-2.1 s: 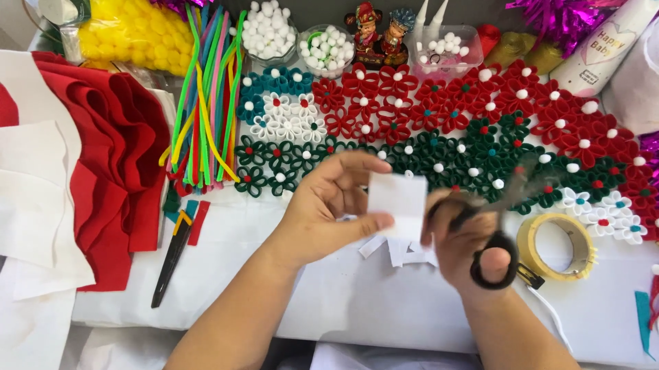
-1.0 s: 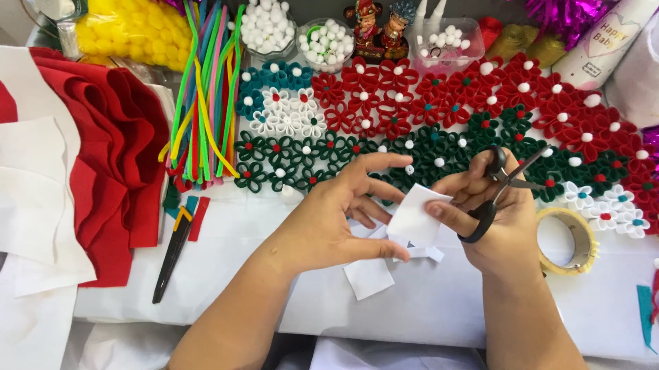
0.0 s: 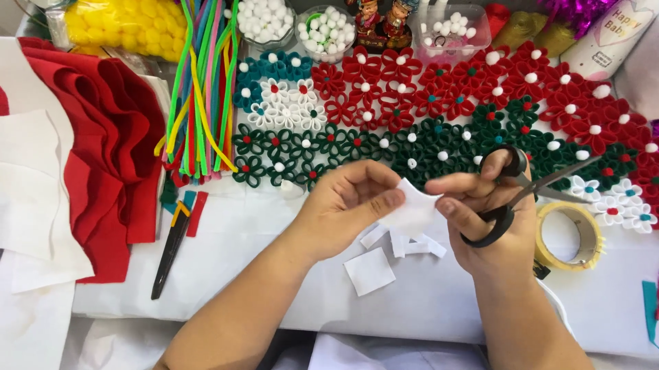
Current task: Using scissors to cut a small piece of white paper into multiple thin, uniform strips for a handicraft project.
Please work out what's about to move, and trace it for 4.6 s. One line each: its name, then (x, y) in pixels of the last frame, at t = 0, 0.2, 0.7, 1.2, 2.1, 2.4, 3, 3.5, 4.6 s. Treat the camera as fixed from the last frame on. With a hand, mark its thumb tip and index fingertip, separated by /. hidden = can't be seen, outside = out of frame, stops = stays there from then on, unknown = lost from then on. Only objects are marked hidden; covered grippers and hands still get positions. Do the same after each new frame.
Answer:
black-handled scissors: (520, 193) (523, 199) (516, 204) (491, 202) (504, 207) (498, 207) (508, 203) (492, 192) (496, 189)
white paper piece: (412, 209) (417, 221) (416, 217) (418, 190) (420, 198) (415, 202) (413, 209) (410, 204) (424, 193)
left hand: (401, 198)/(398, 189) (413, 213)/(413, 199) (413, 215)/(395, 191) (418, 215)/(419, 174) (413, 201)/(408, 191) (418, 209)/(412, 191) (414, 212)/(416, 207) (406, 205)/(398, 159) (411, 208)/(409, 207)
right hand: (443, 206)/(486, 180) (437, 213)/(491, 178) (434, 204)/(494, 184) (426, 207)/(486, 182) (421, 218)/(488, 185) (423, 214)/(485, 185) (428, 213)/(490, 186) (427, 205)/(472, 172) (429, 200)/(469, 177)

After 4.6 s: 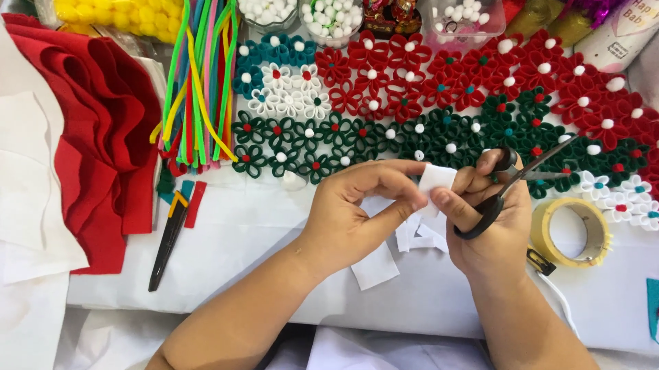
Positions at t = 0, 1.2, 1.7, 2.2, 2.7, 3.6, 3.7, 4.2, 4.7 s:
black-handled scissors: (510, 183) (517, 187) (527, 192) (425, 240) (432, 229) (428, 231) (430, 228) (439, 231) (440, 236)
white paper piece: (435, 186) (430, 196) (429, 197) (391, 148) (417, 173) (405, 165) (413, 173) (425, 184) (428, 193)
left hand: (420, 202)/(420, 201) (415, 207)/(430, 177) (417, 200)/(434, 187) (381, 170)/(378, 129) (407, 191)/(412, 155) (395, 181)/(395, 146) (403, 187)/(410, 154) (411, 198)/(421, 167) (413, 208)/(424, 178)
right hand: (438, 193)/(481, 170) (445, 190)/(491, 172) (451, 191)/(501, 175) (427, 285)/(374, 255) (441, 267)/(379, 245) (444, 270)/(384, 258) (446, 264)/(395, 261) (460, 266)/(399, 269) (465, 278)/(398, 268)

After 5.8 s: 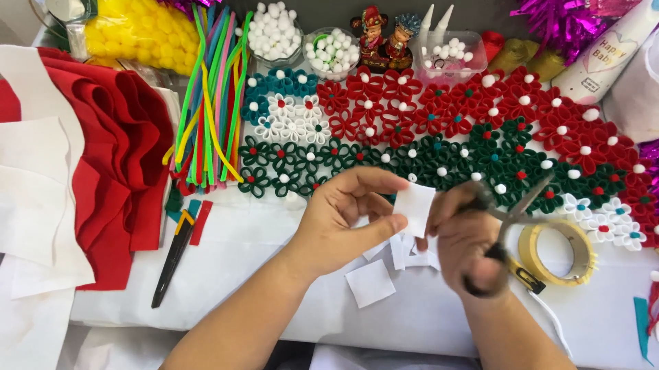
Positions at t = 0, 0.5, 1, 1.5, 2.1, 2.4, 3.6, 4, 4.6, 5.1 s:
black-handled scissors: (499, 228) (462, 212) (484, 195) (509, 220) (502, 246) (485, 229) (482, 235) (487, 243) (473, 214) (465, 232)
white paper piece: (414, 209) (398, 218) (412, 219) (413, 215) (410, 218) (409, 216) (418, 218) (425, 225) (411, 223) (411, 216)
white paper piece: (414, 209) (396, 219) (360, 222) (362, 222) (362, 222) (362, 222) (362, 222) hidden hidden hidden
left hand: (403, 220)/(400, 188) (391, 226)/(382, 198) (359, 238)/(366, 214) (418, 236)/(418, 206) (416, 227)/(420, 207) (418, 225)/(410, 189) (417, 225)/(401, 224) (413, 233)/(431, 230) (414, 220)/(418, 204) (409, 217)/(418, 205)
right hand: (477, 264)/(444, 243) (405, 227)/(456, 194) (429, 210)/(467, 185) (435, 222)/(490, 198) (426, 237)/(488, 207) (416, 232)/(463, 206) (410, 242)/(458, 216) (416, 248)/(462, 219) (418, 237)/(441, 211) (406, 240)/(452, 211)

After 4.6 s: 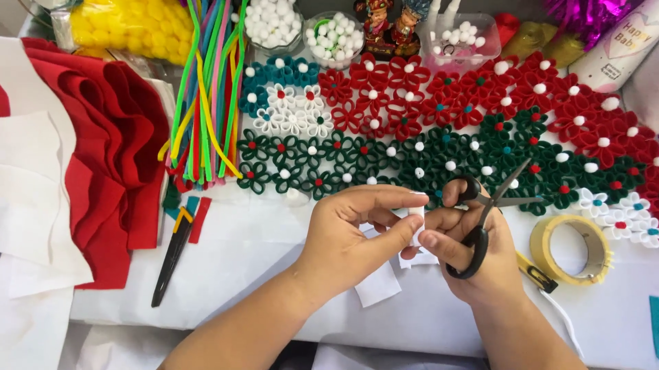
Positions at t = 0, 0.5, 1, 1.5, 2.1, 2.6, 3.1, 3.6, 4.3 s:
black-handled scissors: (483, 213) (473, 232) (499, 239) (514, 232) (419, 266) (422, 266) (430, 264) (421, 264) (430, 268)
white paper piece: (416, 222) (416, 215) (417, 220) (422, 232) (387, 182) (386, 182) (411, 209) (406, 211) (420, 233)
left hand: (420, 220)/(425, 203) (414, 217)/(424, 203) (419, 221)/(430, 215) (422, 233)/(445, 217) (387, 203)/(383, 152) (384, 203)/(381, 150) (409, 227)/(419, 185) (401, 228)/(408, 189) (415, 244)/(427, 215)
right hand: (424, 237)/(448, 209) (411, 240)/(460, 209) (427, 239)/(475, 219) (440, 229)/(493, 209) (417, 307)/(397, 297) (418, 304)/(400, 298) (432, 304)/(399, 287) (424, 303)/(407, 300) (434, 312)/(407, 299)

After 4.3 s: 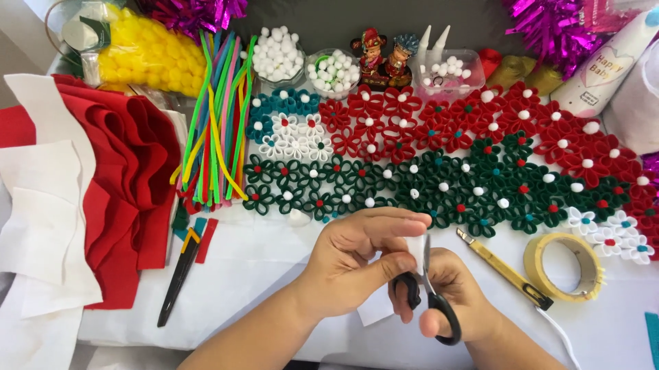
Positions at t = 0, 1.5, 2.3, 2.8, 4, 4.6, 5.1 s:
black-handled scissors: (426, 283) (473, 231) (470, 212) (425, 227) (500, 260) (468, 252) (469, 255)
white paper piece: (416, 250) (426, 255) (439, 270) hidden hidden hidden hidden
white paper piece: hidden (366, 244) (362, 238) (379, 221) (417, 233) (415, 245) (419, 241)
left hand: (411, 260)/(421, 233) (413, 261)/(405, 189) (355, 241)/(366, 234) (375, 222)/(368, 217) (428, 264)/(422, 221) (429, 259)/(416, 236) (422, 248)/(382, 253)
right hand: (430, 324)/(407, 314) (429, 250)/(466, 218) (431, 227)/(482, 211) (389, 247)/(426, 216) (432, 250)/(490, 228) (416, 262)/(450, 230) (413, 263)/(448, 234)

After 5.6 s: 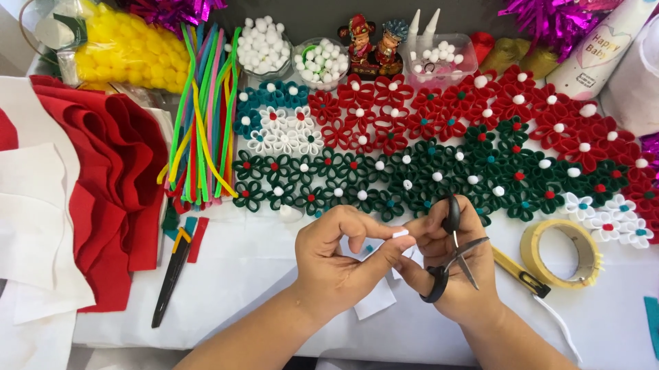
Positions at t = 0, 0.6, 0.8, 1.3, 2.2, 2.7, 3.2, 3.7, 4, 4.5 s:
black-handled scissors: (453, 252) (464, 246) (463, 248) (446, 224) (442, 232) (443, 235) (446, 242) (406, 279) (407, 278) (414, 277)
white paper piece: (402, 237) (412, 232) (413, 232) (396, 222) (398, 224) (398, 222) (387, 213) (368, 198) (376, 204) (395, 228)
left hand: (406, 240)/(357, 252) (406, 240)/(420, 244) (404, 239)/(421, 235) (396, 225)/(408, 204) (398, 225)/(411, 210) (399, 233)/(412, 224) (391, 220)/(397, 198) (369, 210)/(366, 170) (377, 217)/(377, 179) (392, 241)/(402, 215)
right hand: (396, 263)/(432, 232) (406, 256)/(440, 228) (404, 255)/(440, 228) (398, 239)/(428, 217) (400, 240)/(436, 219) (397, 244)/(436, 217) (393, 255)/(436, 224) (405, 314)/(373, 306) (403, 316)/(376, 308) (420, 320)/(386, 313)

